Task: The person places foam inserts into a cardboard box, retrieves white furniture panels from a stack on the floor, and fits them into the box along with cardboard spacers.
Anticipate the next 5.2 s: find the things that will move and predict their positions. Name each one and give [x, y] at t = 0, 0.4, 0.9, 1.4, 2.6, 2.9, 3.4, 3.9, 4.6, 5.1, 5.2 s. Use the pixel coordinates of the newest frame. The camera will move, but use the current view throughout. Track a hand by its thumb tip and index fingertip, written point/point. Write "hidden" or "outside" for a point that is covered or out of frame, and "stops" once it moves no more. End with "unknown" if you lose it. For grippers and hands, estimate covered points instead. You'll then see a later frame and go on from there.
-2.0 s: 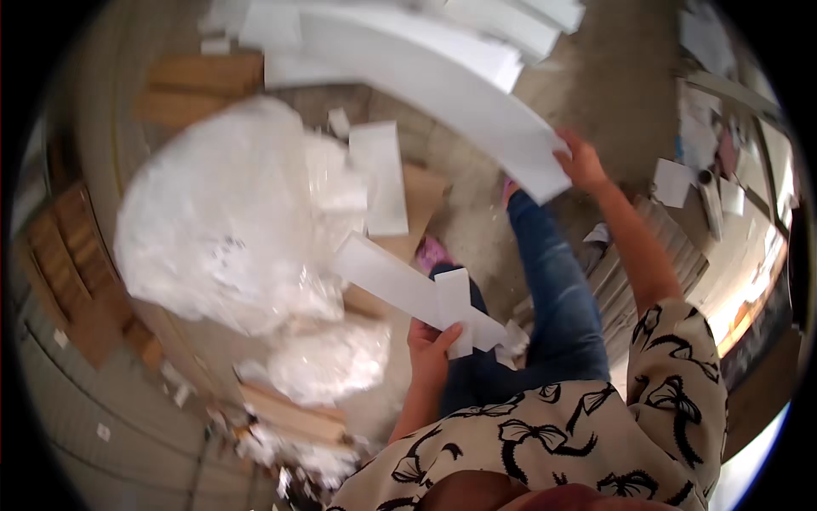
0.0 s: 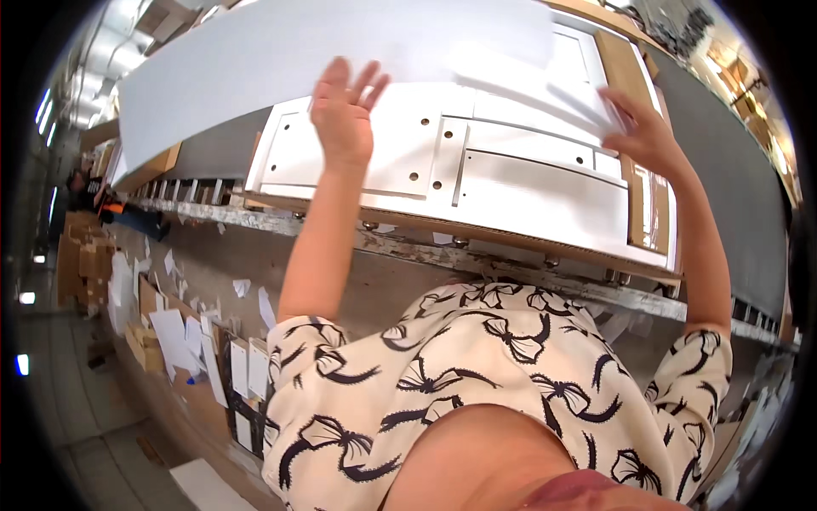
long white foam sheet: [332, 54] [306, 81] [293, 96] [304, 98] [434, 113] [406, 139] [403, 152] [384, 146] [368, 143] stops
short white foam strip: [581, 105] [566, 148] [530, 124] [444, 151] hidden hidden hidden hidden hidden hidden hidden
narrow white foam strip: [523, 87] [498, 135] [498, 135] [498, 135] hidden hidden hidden hidden hidden hidden hidden
small white foam sheet: hidden hidden hidden hidden hidden hidden hidden hidden hidden [368, 54] [389, 58]
left hand: [342, 64]/[338, 59] [352, 87]/[332, 85] [333, 92]/[321, 89] [327, 93]/[322, 85] [370, 131]/[371, 118] [286, 171]/[278, 170] [300, 163]/[279, 151] [263, 151]/[254, 146] [404, 368]/[404, 362] [344, 154]/[330, 120] [362, 160]/[349, 117]
right hand: [605, 144]/[597, 94] [595, 164]/[577, 135] [540, 155]/[541, 121] [419, 160]/[453, 155] [517, 90]/[529, 78] [487, 105]/[495, 85] [509, 156]/[509, 123] [517, 145]/[516, 115] [502, 166]/[492, 139] [389, 66]/[400, 69] [400, 64]/[423, 66]

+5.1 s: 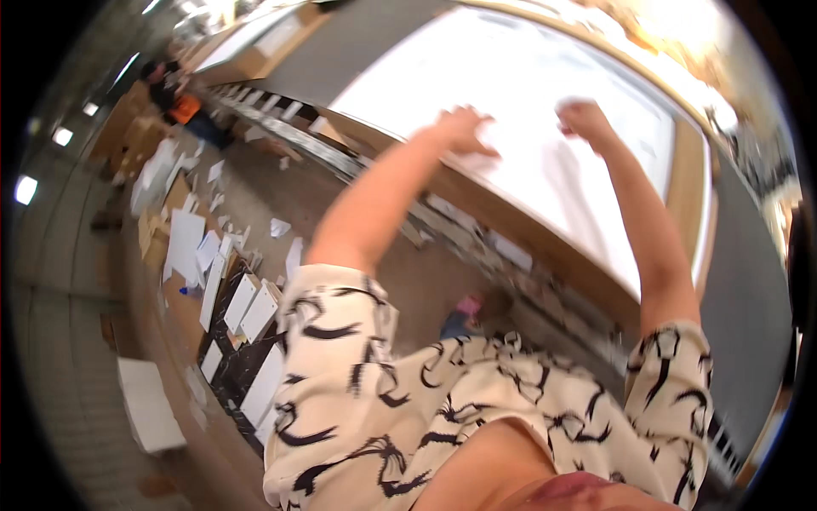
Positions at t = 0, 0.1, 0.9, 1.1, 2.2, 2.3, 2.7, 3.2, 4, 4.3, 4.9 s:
small white foam sheet: [543, 92] [553, 104] [563, 101] [556, 105] hidden hidden hidden hidden hidden hidden hidden
left hand: [495, 160]/[490, 125] [510, 174]/[508, 133] [500, 173]/[494, 133] [497, 172]/[493, 132] outside outside outside outside [541, 507]/[539, 508] [557, 493]/[557, 489] [548, 502]/[547, 501]
right hand: [556, 112]/[560, 118] [562, 114]/[576, 126] [581, 112]/[581, 128] [570, 119]/[583, 133] [455, 489]/[450, 486] [442, 483]/[437, 479] [420, 428]/[417, 421] [439, 477]/[438, 474] [452, 487]/[452, 483] [450, 477]/[449, 473] [446, 454]/[443, 449]

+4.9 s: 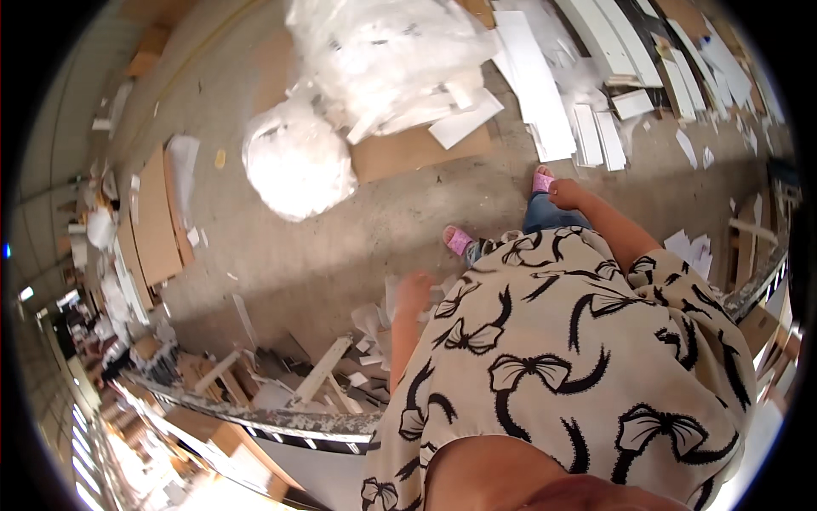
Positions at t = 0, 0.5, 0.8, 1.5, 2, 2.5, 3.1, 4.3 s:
long white drilled panel: [594, 36] [594, 36] [594, 36] [609, 54] [620, 61] [623, 58] [646, 62] [646, 62]
wide white drilled panel: [628, 36] [628, 36] [628, 36] [655, 61] [658, 70] [661, 70] [665, 61] [665, 61]
left hand: [431, 279]/[424, 273] [491, 210]/[485, 213] [526, 95]/[517, 95] [609, 75]/[588, 75] [626, 101]/[605, 95] [627, 91]/[606, 97] [665, 112]/[655, 109] [692, 105]/[686, 104]
right hand: [549, 198]/[551, 196] [620, 150]/[621, 151] [656, 153]/[655, 156] [645, 77]/[650, 69] [658, 98]/[660, 95] [646, 89]/[647, 97] [679, 127]/[684, 122] [704, 122]/[701, 125]

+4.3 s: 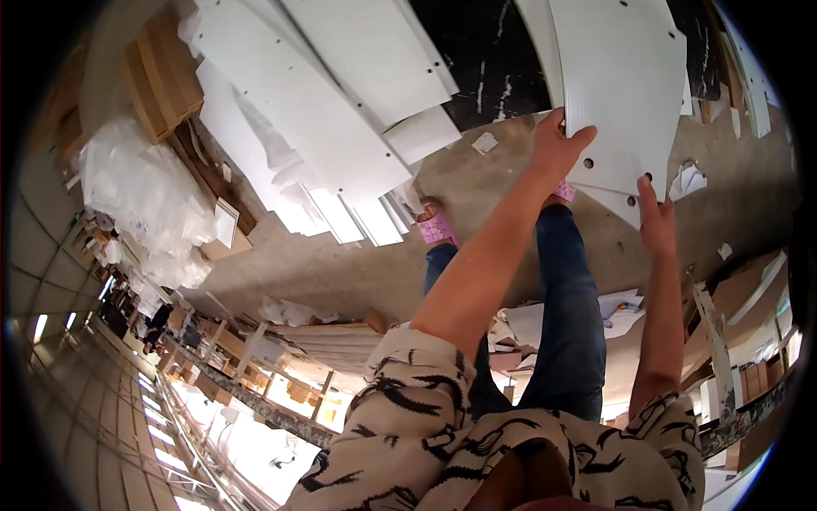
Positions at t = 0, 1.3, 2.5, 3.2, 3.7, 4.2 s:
stack of white furniture panels: [619, 89] [340, 161] [340, 161] [340, 161] [339, 130] [345, 125]
left hand: [592, 133]/[582, 116] [400, 225]/[361, 217] [357, 210]/[319, 208] [339, 246]/[311, 234] [335, 165]/[305, 171] [337, 145]/[301, 141]
right hand: [639, 181]/[638, 173] [445, 269]/[447, 256] [432, 272]/[435, 262] [470, 128]/[478, 126] [390, 112]/[425, 114] [380, 146]/[401, 141]

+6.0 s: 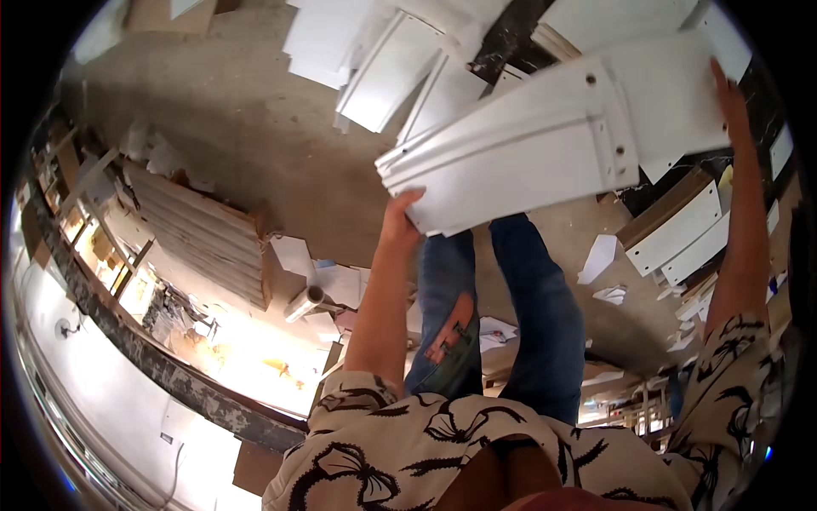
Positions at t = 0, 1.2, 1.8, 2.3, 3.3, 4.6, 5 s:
stack of white furniture panels: [543, 141] [97, 354] [43, 278] [27, 244] hidden [38, 251] [37, 253]
left hand: [417, 191]/[423, 177] [114, 380]/[119, 345] [76, 340]/[84, 322] [45, 289]/[55, 277] [38, 313]/[43, 305] [45, 266]/[50, 261] [42, 266]/[47, 264]

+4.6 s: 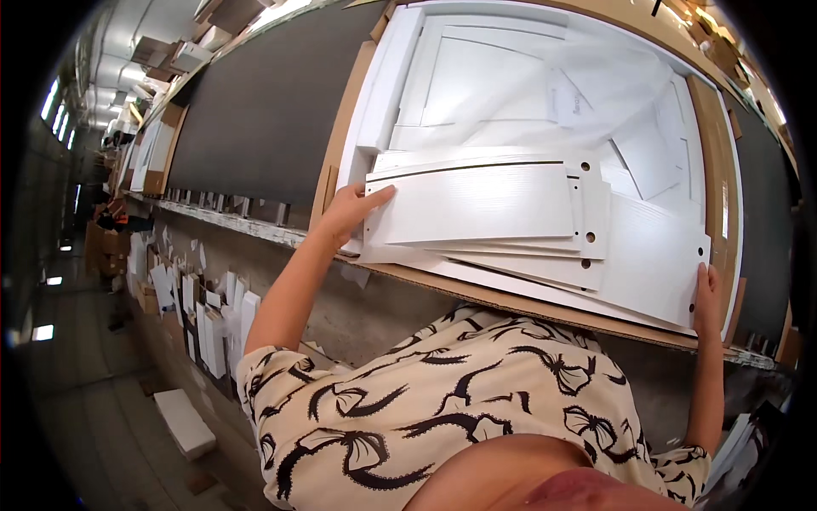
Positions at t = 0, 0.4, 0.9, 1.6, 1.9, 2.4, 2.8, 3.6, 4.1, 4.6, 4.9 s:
stack of white furniture panels: [523, 217] [516, 215] [513, 217] [500, 204] [536, 205] [515, 189] [515, 189] [449, 179] [435, 202] [421, 212] [409, 204]
left hand: [397, 189]/[387, 196] [394, 198]/[384, 195] [387, 198]/[378, 197] [360, 190]/[354, 187] [435, 153]/[435, 127] [655, 326]/[658, 305] [631, 294]/[652, 277] [394, 221]/[413, 141] [401, 212]/[390, 139] [378, 203]/[382, 146] [364, 190]/[365, 142]
right hand: [703, 264]/[695, 275] [704, 269]/[695, 273] [700, 271]/[693, 273] [672, 273]/[677, 279] [674, 275]/[671, 282] [666, 277]/[667, 265] [669, 276]/[670, 266] [493, 142]/[499, 108] [531, 178]/[553, 144] [516, 233]/[541, 200] [491, 240]/[517, 210]

